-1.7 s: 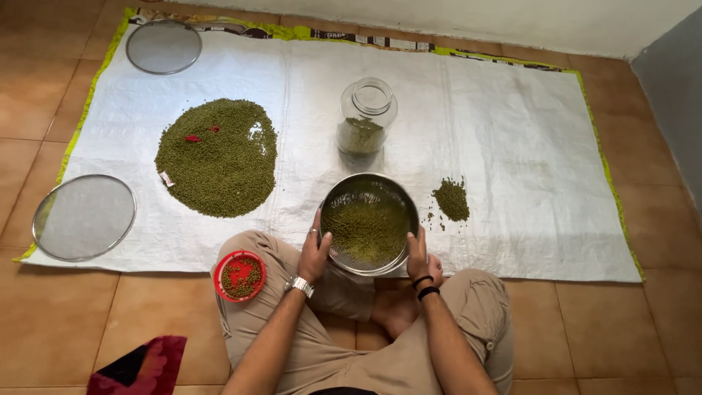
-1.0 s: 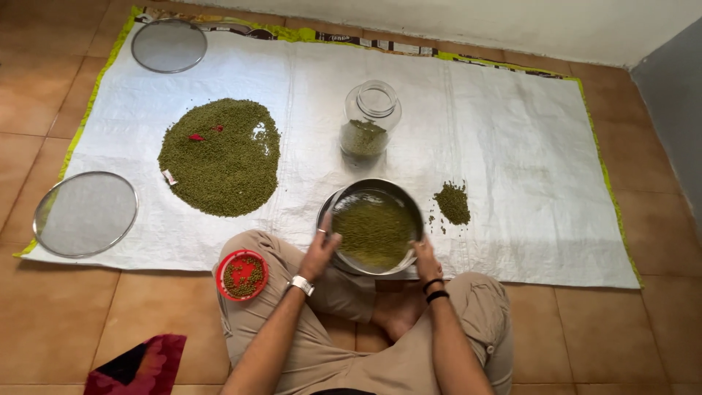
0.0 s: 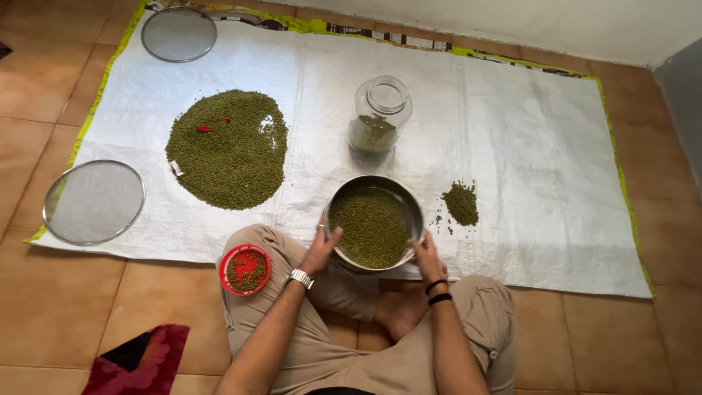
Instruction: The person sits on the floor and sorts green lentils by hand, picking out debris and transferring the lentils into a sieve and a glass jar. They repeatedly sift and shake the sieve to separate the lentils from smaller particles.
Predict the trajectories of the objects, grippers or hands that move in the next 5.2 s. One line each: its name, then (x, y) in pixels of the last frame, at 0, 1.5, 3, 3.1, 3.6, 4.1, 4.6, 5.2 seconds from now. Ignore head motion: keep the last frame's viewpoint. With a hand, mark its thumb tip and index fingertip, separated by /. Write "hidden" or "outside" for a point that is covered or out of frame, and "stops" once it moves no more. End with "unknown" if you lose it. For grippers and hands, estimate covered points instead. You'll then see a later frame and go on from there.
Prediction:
round steel sieve with green lentils: (375, 223) (376, 226) (382, 221) (382, 221) (379, 218) (396, 223) (380, 220) (375, 222)
left hand: (339, 230)/(325, 209) (343, 230)/(328, 208) (347, 230)/(332, 203) (349, 230)/(333, 202) (344, 220)/(331, 196) (348, 231)/(345, 208) (337, 221)/(333, 202) (335, 220)/(328, 203)
right hand: (413, 243)/(420, 230) (412, 247)/(414, 233) (412, 243)/(418, 221) (413, 242)/(417, 222) (412, 237)/(421, 219) (429, 230)/(424, 221) (410, 239)/(416, 219) (407, 244)/(410, 230)

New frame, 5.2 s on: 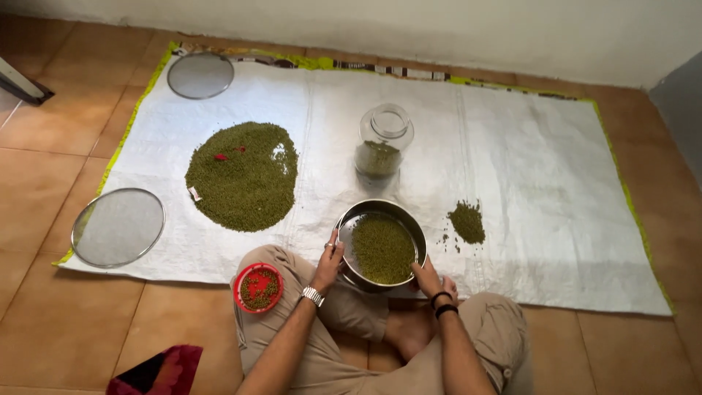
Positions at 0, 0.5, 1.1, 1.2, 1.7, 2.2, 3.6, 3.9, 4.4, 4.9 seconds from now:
left hand: (342, 242)/(335, 226) (351, 254)/(332, 232) (327, 238)/(331, 229) (333, 238)/(336, 230) (345, 249)/(331, 228) (347, 250)/(333, 226) (343, 252)/(340, 233) (324, 242)/(326, 227) (324, 239)/(324, 226) (331, 244)/(328, 232)
right hand: (413, 264)/(416, 251) (416, 263)/(424, 247) (413, 260)/(427, 244) (422, 251)/(426, 241) (412, 259)/(413, 243) (414, 263)/(419, 247) (422, 254)/(421, 254) (411, 269)/(412, 252) (410, 258)/(418, 238) (418, 247)/(418, 238)

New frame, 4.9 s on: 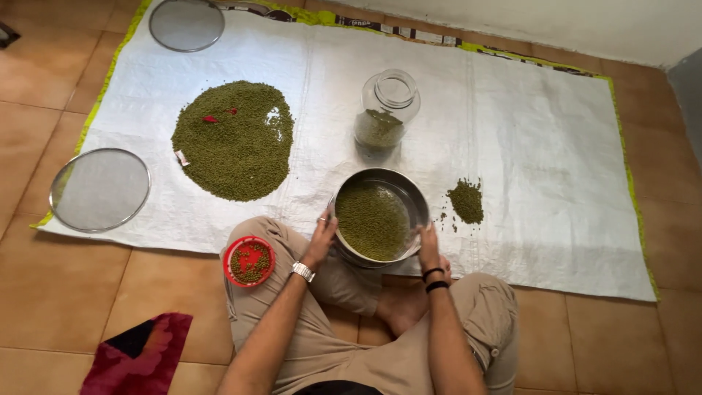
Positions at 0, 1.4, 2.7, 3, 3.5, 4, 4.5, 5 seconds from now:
left hand: (331, 218)/(328, 205) (339, 223)/(327, 199) (342, 223)/(332, 200) (346, 230)/(333, 200) (345, 231)/(332, 201) (349, 230)/(341, 205) (333, 210)/(341, 198) (332, 205)/(331, 195)
right hand: (420, 224)/(420, 215) (424, 228)/(432, 216) (418, 240)/(419, 225) (427, 236)/(437, 214) (423, 239)/(436, 219) (431, 229)/(431, 213) (420, 228)/(425, 212) (409, 235)/(419, 216)

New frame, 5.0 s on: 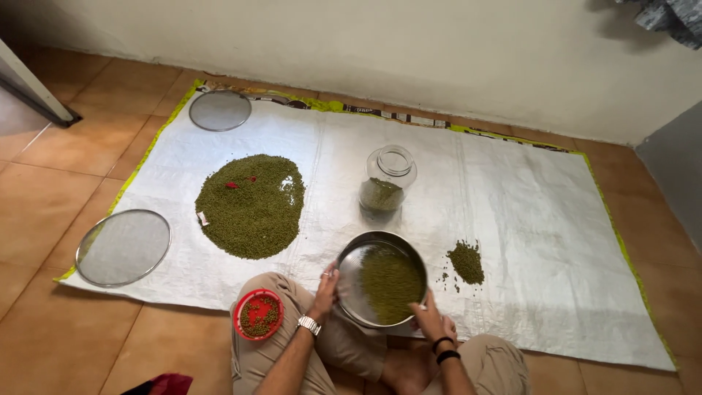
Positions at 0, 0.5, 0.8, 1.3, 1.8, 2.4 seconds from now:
left hand: (337, 269)/(336, 259) (343, 277)/(345, 267) (330, 272)/(335, 266) (347, 282)/(340, 269) stops
right hand: (412, 300)/(421, 282) (427, 296)/(428, 291) (415, 295)/(423, 286) (428, 294)/(428, 287) (420, 304)/(428, 286) (420, 302)/(428, 289)

